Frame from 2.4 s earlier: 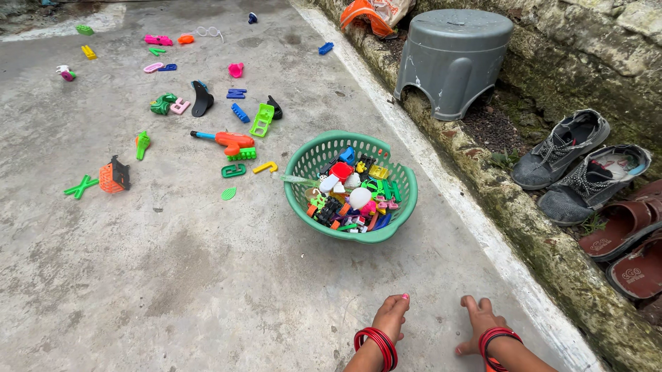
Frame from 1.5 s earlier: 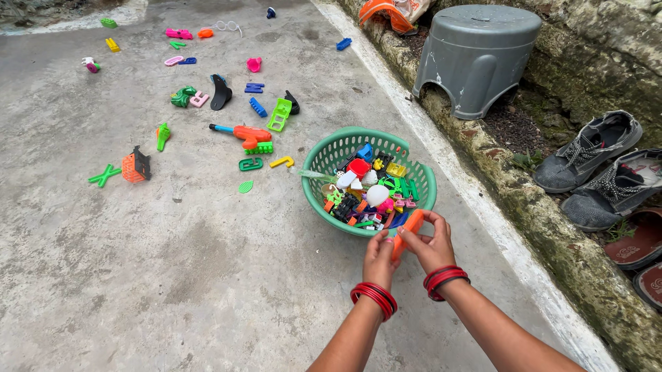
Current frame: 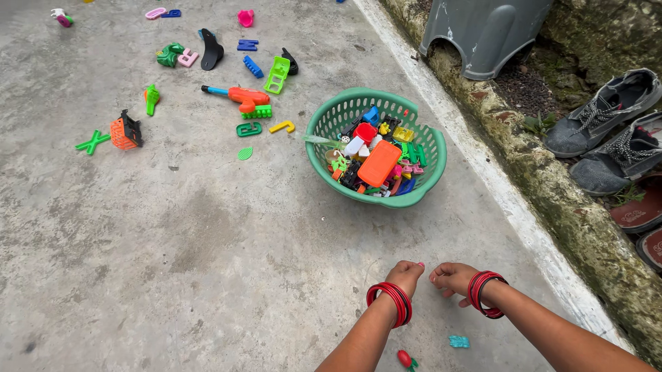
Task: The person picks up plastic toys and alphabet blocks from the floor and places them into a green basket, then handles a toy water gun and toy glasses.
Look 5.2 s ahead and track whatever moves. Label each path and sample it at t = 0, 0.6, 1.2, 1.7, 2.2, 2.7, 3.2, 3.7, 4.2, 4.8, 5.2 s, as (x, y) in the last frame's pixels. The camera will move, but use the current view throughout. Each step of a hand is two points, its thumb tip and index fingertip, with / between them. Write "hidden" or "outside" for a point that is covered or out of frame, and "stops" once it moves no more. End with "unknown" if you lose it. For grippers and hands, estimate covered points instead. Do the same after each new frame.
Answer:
green plastic basket: (375, 148) (375, 148) (375, 148) (375, 148) (375, 148) (375, 148) (375, 148) (375, 148) (375, 148) (370, 145) (349, 150)
small turquoise plastic piece: (459, 341) (459, 341) (446, 333) (418, 227) hidden hidden hidden hidden hidden hidden hidden
small red toy fruit with green leaves: (407, 360) (407, 360) (407, 360) (407, 360) hidden hidden hidden (392, 260) (382, 223) (301, 146) (301, 146)
left hand: (422, 264)/(418, 270) (447, 294)/(441, 294) (427, 284)/(424, 290) (408, 224)/(411, 227) (377, 217)/(381, 219) (408, 285)/(404, 309) (384, 244)/(383, 255) (380, 251)/(369, 250) (375, 227)/(375, 226) (332, 174)/(310, 171) (305, 180)/(284, 180)
right hand: (434, 282)/(432, 282) (441, 296)/(444, 294) (448, 348)/(451, 316) (414, 232)/(415, 227) (393, 209)/(385, 212) (397, 307)/(395, 318) (392, 257)/(385, 260) (402, 270)/(412, 255) (383, 240)/(383, 226) (426, 187)/(446, 175) (397, 184)/(416, 169)

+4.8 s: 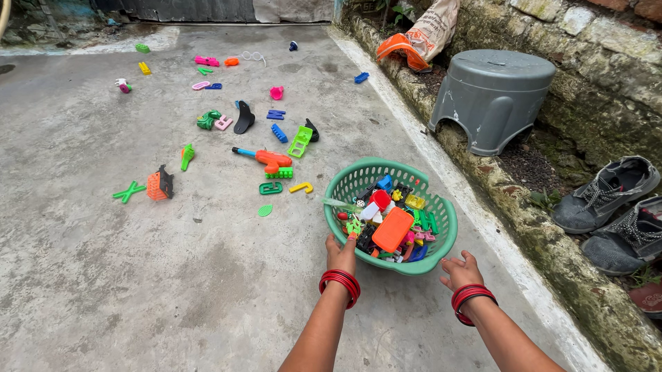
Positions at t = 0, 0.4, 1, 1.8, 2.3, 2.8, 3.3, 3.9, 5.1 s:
green plastic basket: (390, 216) (370, 218) (218, 218) (174, 232) (147, 247) (239, 172) (383, 137) (392, 151) (240, 125)
left hand: (353, 240)/(331, 235) (326, 243)/(305, 240) (166, 257)/(157, 258) (128, 282)/(121, 282) (116, 305)/(110, 302) (206, 208)/(200, 207) (351, 154)/(344, 152) (353, 160)/(350, 159) (204, 144)/(200, 145)
right hand: (444, 262)/(464, 252) (415, 256)/(434, 242) (278, 242)/(298, 217) (233, 250)/(254, 217) (211, 246)/(225, 215) (300, 180)/(309, 162) (436, 156)/(443, 146) (438, 172)/(450, 163) (290, 136)/(297, 130)

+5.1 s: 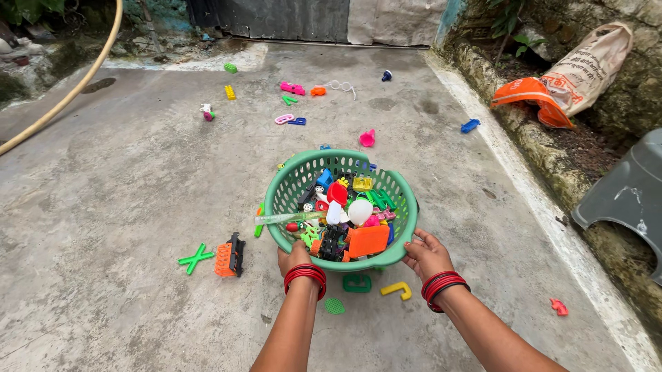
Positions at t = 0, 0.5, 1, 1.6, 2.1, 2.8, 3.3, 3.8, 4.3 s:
green plastic basket: (340, 210) (251, 188) (181, 194) (189, 191) stops
orange and black toy truck: (230, 257) (230, 257) (230, 257) (297, 258) (289, 260) (285, 269) stops
orange water gun with blue nozzle: (363, 239) (363, 239) (363, 239) (363, 239) (363, 239) (362, 240) (383, 269) (374, 284) (328, 242)
left hand: (301, 242)/(293, 237) (227, 228)/(215, 228) (200, 230)/(175, 237) (296, 267)/(292, 241) (287, 271)/(282, 248) (351, 282)/(345, 256) (348, 297)/(359, 279) (336, 303)/(339, 293) (264, 245)/(265, 246)
right hand: (408, 244)/(413, 229) (314, 220)/(319, 201) (273, 319)/(278, 289) (283, 331)/(279, 301) (327, 277)/(321, 262) (381, 264)/(390, 238) (391, 279)/(404, 264) (390, 283)/(402, 277) (346, 257)/(354, 239)

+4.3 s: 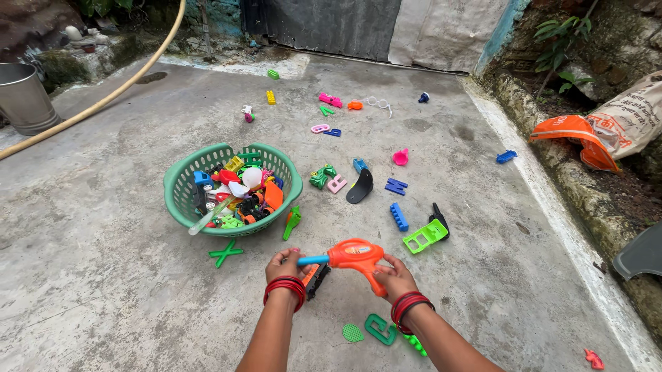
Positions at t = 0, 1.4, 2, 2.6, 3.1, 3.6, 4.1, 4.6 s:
orange and black toy truck: (314, 277) (328, 288) (271, 200) (210, 202) stops
orange water gun with blue nozzle: (355, 255) (231, 168) stops
green letter X: (225, 253) (225, 253) (225, 253) (225, 253) (220, 249) (284, 277) (297, 250) (228, 222)
left hand: (295, 250)/(295, 251) (320, 275)/(316, 280) (255, 208)/(249, 205) (209, 264)/(213, 262) (225, 266)/(216, 253) (269, 277)/(271, 264) (288, 247)/(285, 235) (226, 218)/(199, 211)
right hand: (375, 274)/(384, 256) (333, 287)/(332, 285) (293, 205)/(286, 201) (287, 263)/(285, 268) (262, 280)/(264, 282) (275, 291)/(291, 272) (296, 264)/(302, 255) (253, 235)/(243, 212)

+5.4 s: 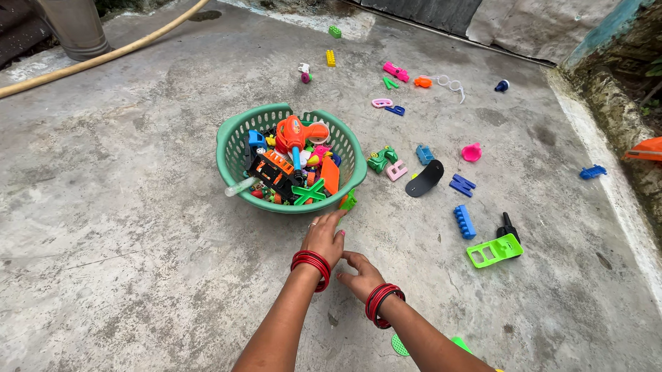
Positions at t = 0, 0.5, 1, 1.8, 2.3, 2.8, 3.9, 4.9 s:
green and orange bird whistle: (348, 202) (348, 202) (361, 217) (382, 267) (336, 184) (339, 175) stops
dark green letter G: (434, 347) (434, 347) (434, 347) (434, 347) (434, 347) (434, 347) (431, 346) (327, 174)
left hand: (341, 232)/(343, 209) (343, 237)/(335, 217) (342, 249)/(348, 233) (371, 275)/(373, 267) (335, 213)/(331, 191) (398, 271)/(398, 247) (433, 328)/(429, 320) (395, 269)/(390, 270)
right hand: (337, 276)/(338, 252) (344, 279)/(357, 246) (350, 274)/(371, 234) (392, 271)/(396, 263) (372, 196)/(373, 180) (430, 276)/(425, 266) (464, 333)/(452, 332) (442, 302)/(422, 302)

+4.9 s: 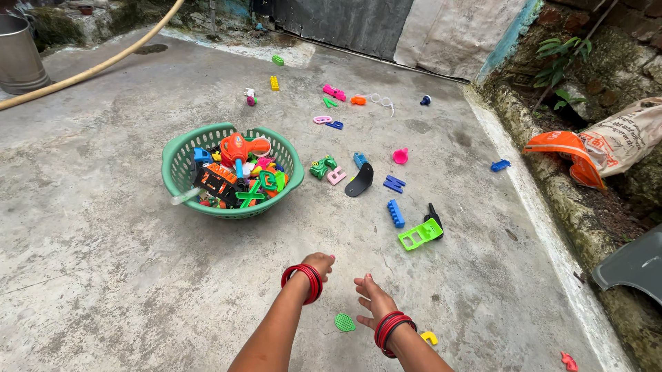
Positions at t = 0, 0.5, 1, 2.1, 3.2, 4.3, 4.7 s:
long green building block: (409, 340) (409, 340) (409, 340) hidden (391, 340) (264, 189) (266, 188)
yellow letter J: (428, 337) (428, 337) (428, 337) hidden (404, 326) (404, 338) (403, 344)
left hand: (332, 256)/(330, 260) (343, 302)/(337, 313) (346, 317)/(345, 321) (334, 248)/(330, 244) (399, 333)/(384, 314) (251, 196)/(237, 194) (341, 252)/(341, 254)
right hand: (368, 275)/(356, 280) (364, 311)/(357, 318) (369, 308)/(358, 313) (373, 264)/(357, 268) (418, 315)/(416, 317) (318, 243)/(316, 233) (399, 299)/(397, 293)

